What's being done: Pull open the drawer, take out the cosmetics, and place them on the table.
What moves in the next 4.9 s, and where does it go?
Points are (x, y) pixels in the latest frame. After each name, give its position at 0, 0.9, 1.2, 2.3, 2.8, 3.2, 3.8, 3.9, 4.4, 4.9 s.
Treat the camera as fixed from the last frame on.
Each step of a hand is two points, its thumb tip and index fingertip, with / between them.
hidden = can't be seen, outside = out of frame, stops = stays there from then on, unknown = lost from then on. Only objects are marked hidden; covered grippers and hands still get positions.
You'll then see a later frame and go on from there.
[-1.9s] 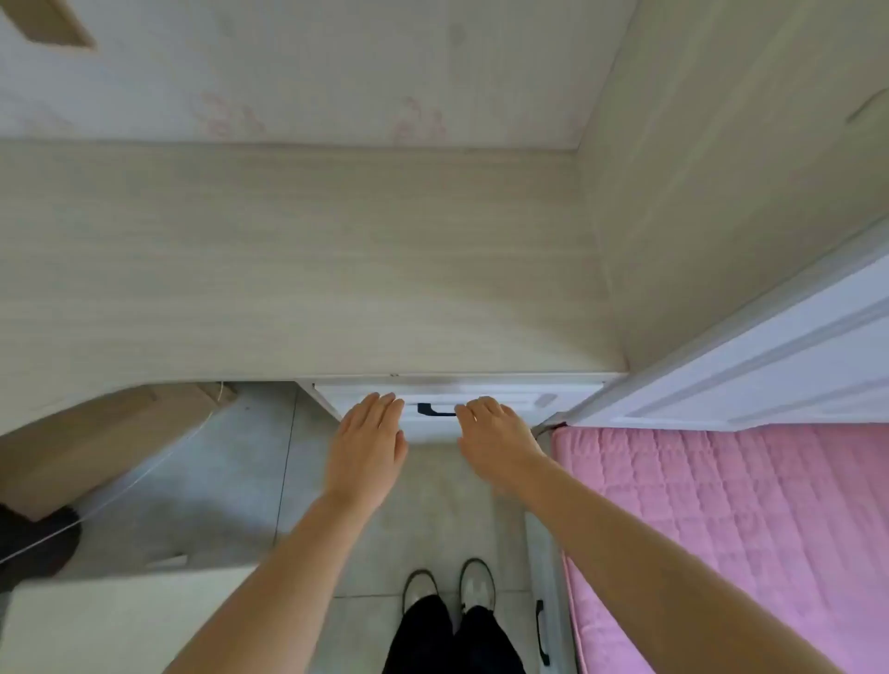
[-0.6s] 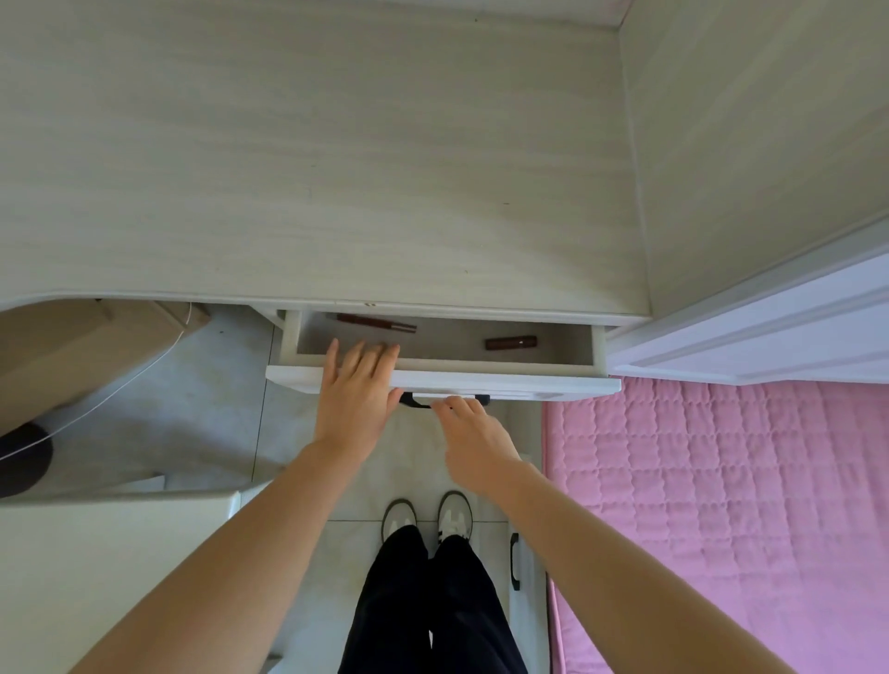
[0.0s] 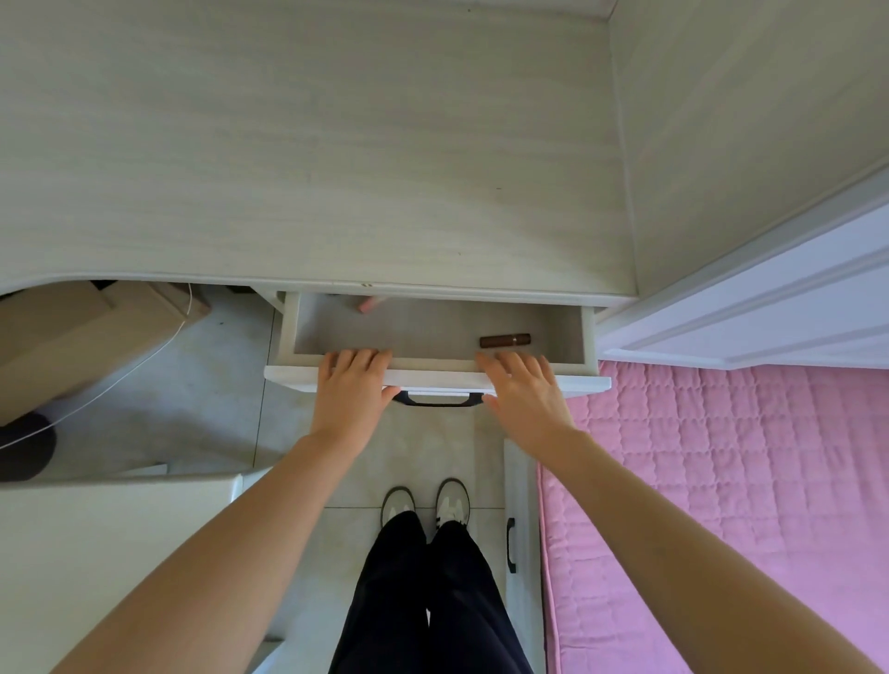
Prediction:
white drawer with black handle: (439, 353) (438, 414) (439, 430) stops
round silver compact with ring: hidden (350, 350) (350, 350) (350, 350) (360, 364) (361, 373) (379, 392) (383, 398) (385, 401) (290, 243)
round pink and blue patterned compact: hidden (455, 329) (455, 329) (455, 329) (448, 333) (447, 355) (451, 382) (456, 390) (472, 381) (405, 238)
left hand: (391, 392)/(381, 363) (380, 532)/(380, 492) (382, 560)/(380, 522) (364, 370)/(359, 349) (369, 391)/(350, 361) (378, 391)/(342, 360) (400, 388)/(365, 368) (402, 392)/(367, 373) (404, 395)/(370, 365) (324, 246)/(287, 214)
right hand: (492, 402)/(486, 359) (523, 540)/(499, 492) (525, 574)/(502, 523) (465, 362)/(470, 341) (451, 356)/(453, 316) (440, 371)/(462, 339) (447, 382)/(451, 362) (453, 384)/(456, 364) (472, 361)/(473, 335) (421, 232)/(431, 214)

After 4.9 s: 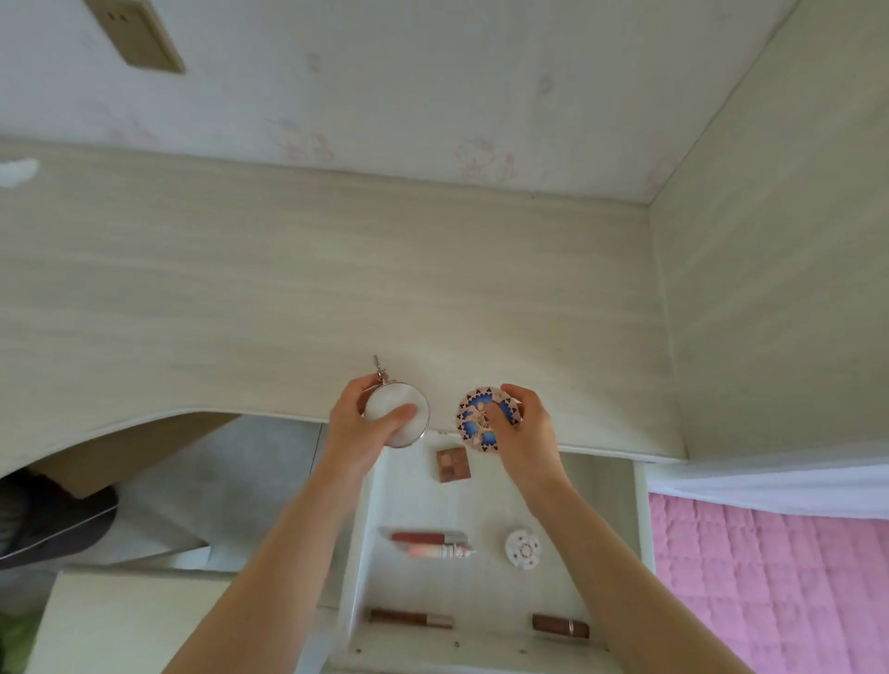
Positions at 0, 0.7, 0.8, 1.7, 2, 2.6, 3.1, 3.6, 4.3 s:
round silver compact with ring: (396, 414) (378, 340) (378, 340) (380, 343) (386, 311) (389, 272) (382, 265) stops
round pink and blue patterned compact: (489, 418) (438, 338) (435, 339) (436, 347) (438, 320) (436, 277) stops
left hand: (417, 409)/(389, 378) (391, 337)/(381, 306) (391, 337)/(380, 306) (391, 366)/(386, 328) (396, 326)/(390, 298) (397, 291)/(394, 259) (394, 302)/(394, 262) (414, 397)/(425, 375) (446, 510)/(454, 492)
right hand: (497, 402)/(504, 382) (445, 329)/(453, 316) (442, 330)/(449, 316) (417, 374)/(441, 339) (432, 343)/(437, 300) (434, 297)/(433, 257) (444, 308)/(446, 264) (490, 407)/(490, 366) (532, 562)/(535, 525)

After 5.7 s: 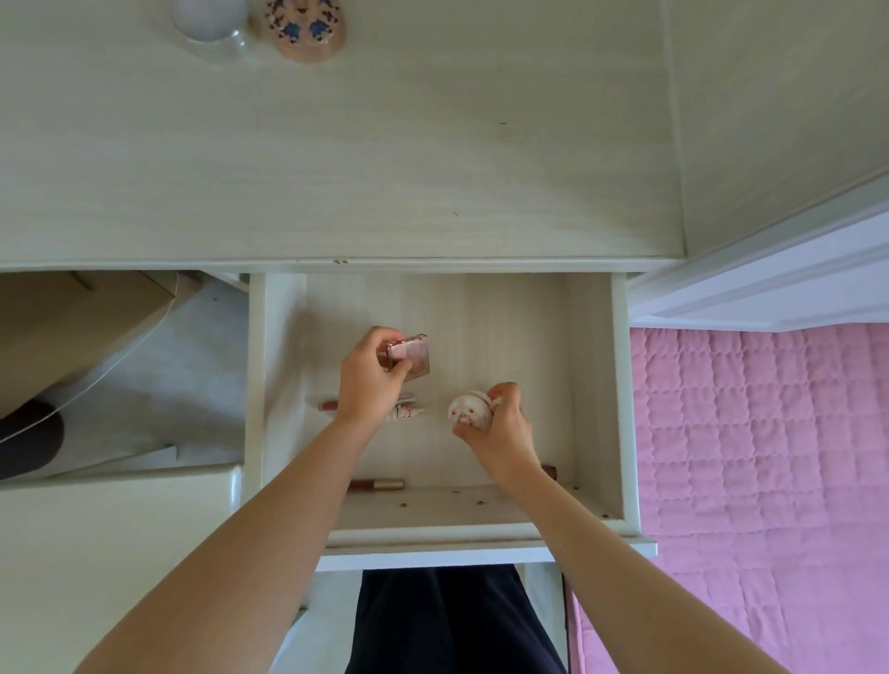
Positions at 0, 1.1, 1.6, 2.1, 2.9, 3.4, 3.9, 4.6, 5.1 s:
small square brown eyeshadow palette: (407, 356) (280, 266) (224, 157) (232, 160) (238, 138) (235, 106) (228, 103) stops
small white floral jar: (471, 413) (406, 255) (314, 154) (315, 155) (311, 135) (309, 97) stops
left hand: (404, 365)/(405, 343) (270, 253)/(237, 231) (207, 140)/(179, 108) (211, 152)/(194, 129) (237, 155)/(245, 123) (230, 115)/(241, 88) (241, 180)/(246, 142) (362, 427)/(373, 411) (368, 393)/(370, 378)
right hand: (457, 425)/(486, 396) (402, 240)/(403, 207) (301, 126)/(312, 101) (304, 125)/(317, 118) (292, 160)/(303, 77) (289, 118)/(297, 32) (336, 163)/(356, 88) (473, 404)/(471, 354) (519, 456)/(520, 457)

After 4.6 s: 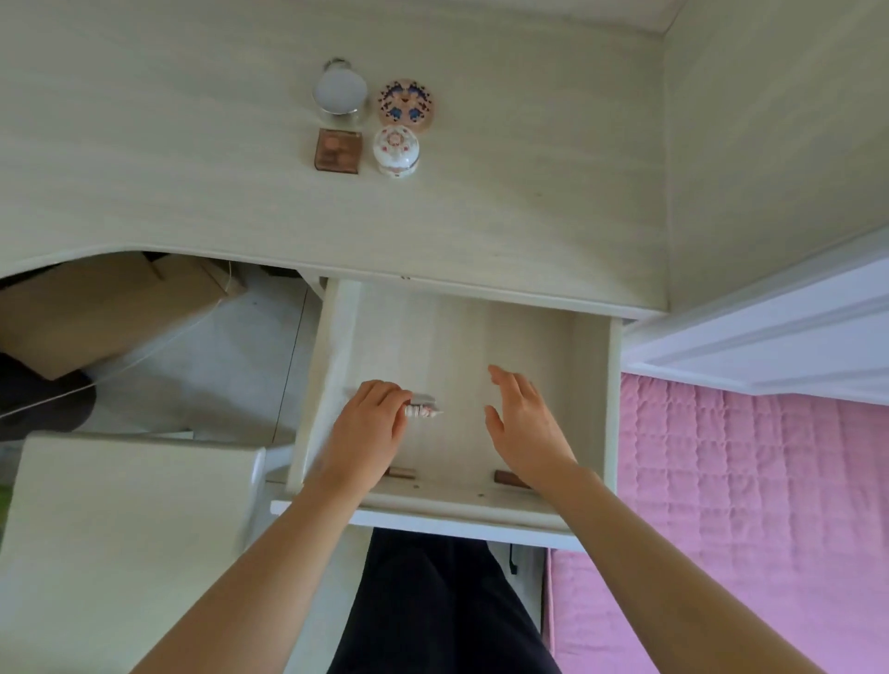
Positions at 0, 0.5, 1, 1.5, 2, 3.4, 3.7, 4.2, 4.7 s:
red lip gloss with silver cap: (415, 399) (415, 399) (403, 406) (402, 392) (391, 432) (386, 464) (388, 439) (377, 404) (427, 291)
brown lip gloss with rose-gold cap: (396, 472) (396, 472) (396, 472) (396, 472) (396, 472) (387, 476) (394, 448) (393, 408) (445, 291)
peach and white cosmetic tube: (417, 411) (417, 411) (417, 411) (417, 411) (417, 411) (432, 422) (445, 416) (458, 414) (501, 302)
short dark brown lipstick: (513, 479) (513, 479) (509, 486) (507, 481) (452, 410) (436, 413) (458, 416) (472, 409) (519, 299)
left hand: (398, 410)/(408, 399) (397, 391)/(400, 380) (397, 397)/(397, 394) (402, 391)/(395, 386) (398, 437)/(388, 437) (386, 471)/(379, 472) (392, 444)/(382, 454) (389, 393)/(400, 396) (442, 271)/(453, 277)
right hand: (490, 402)/(493, 364) (518, 464)/(518, 467) (506, 481)/(519, 478) (506, 478)/(516, 473) (445, 419)/(452, 408) (434, 427)/(434, 417) (444, 417)/(457, 428) (454, 410)/(464, 420) (505, 284)/(509, 305)

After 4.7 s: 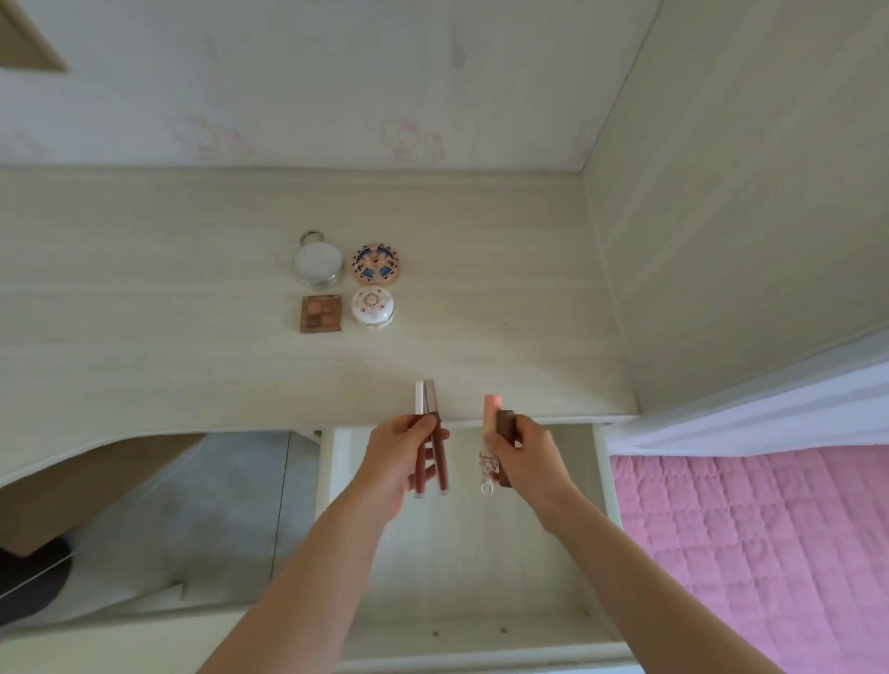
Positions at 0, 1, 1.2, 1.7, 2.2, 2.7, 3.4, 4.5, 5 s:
white drawer with black handle: (465, 556) (465, 556) (465, 556) (465, 556) (465, 556) (465, 556) (465, 556) (460, 516) (461, 489)
red lip gloss with silver cap: (420, 438) (429, 285) stops
brown lip gloss with rose-gold cap: (436, 435) (441, 293) stops
peach and white cosmetic tube: (490, 442) (454, 290) stops
short dark brown lipstick: (506, 438) (463, 279) (462, 286) stops
left hand: (431, 419)/(442, 423) (436, 278)/(431, 281) (431, 284)/(430, 283) (419, 290)/(425, 291) (425, 293)/(426, 287) (417, 444)/(422, 417) outside/(440, 616) outside/(430, 627) (415, 598)/(425, 553)
right hand: (490, 425)/(498, 444) (450, 263)/(458, 286) (454, 280)/(460, 291) (469, 279)/(469, 288) (482, 300)/(480, 290) (490, 432)/(484, 401) (506, 658)/(515, 601) outside/(515, 628) (510, 574)/(501, 533)

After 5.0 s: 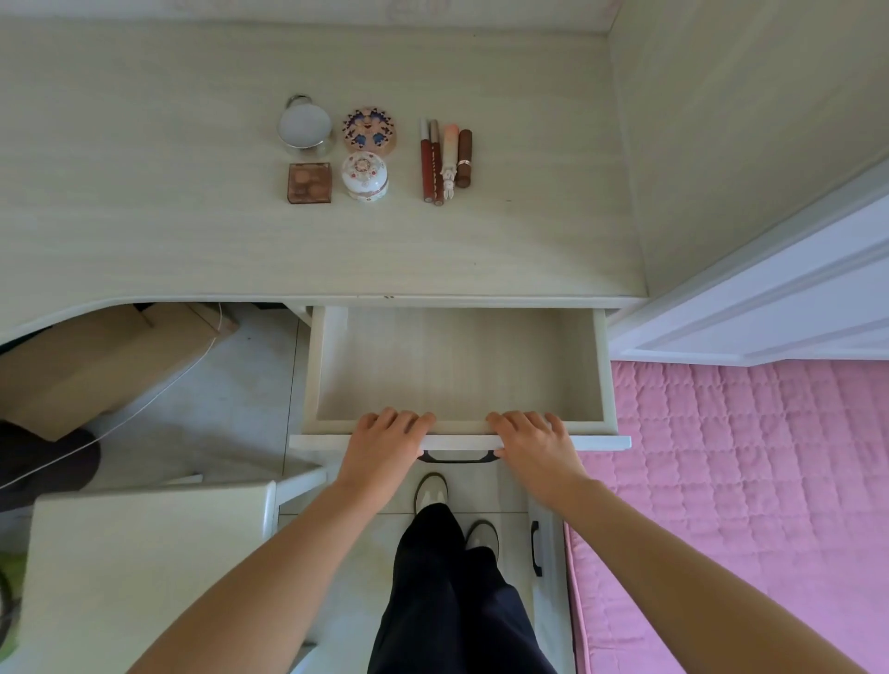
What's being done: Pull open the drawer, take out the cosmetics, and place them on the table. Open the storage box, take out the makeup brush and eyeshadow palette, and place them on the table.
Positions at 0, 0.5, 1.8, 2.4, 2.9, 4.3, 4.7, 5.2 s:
white drawer with black handle: (458, 386) (458, 366) (456, 361) (459, 337) (457, 331) (455, 321) stops
left hand: (406, 468)/(417, 429) (411, 407)/(419, 374) (349, 358)/(370, 368) (357, 314)/(377, 328) (364, 300)/(378, 307) (578, 460)/(585, 449) outside outside
right hand: (500, 450)/(493, 414) (504, 408)/(498, 375) (557, 354)/(539, 367) (543, 326)/(531, 321) (537, 323)/(529, 310) (629, 553)/(648, 530) outside outside

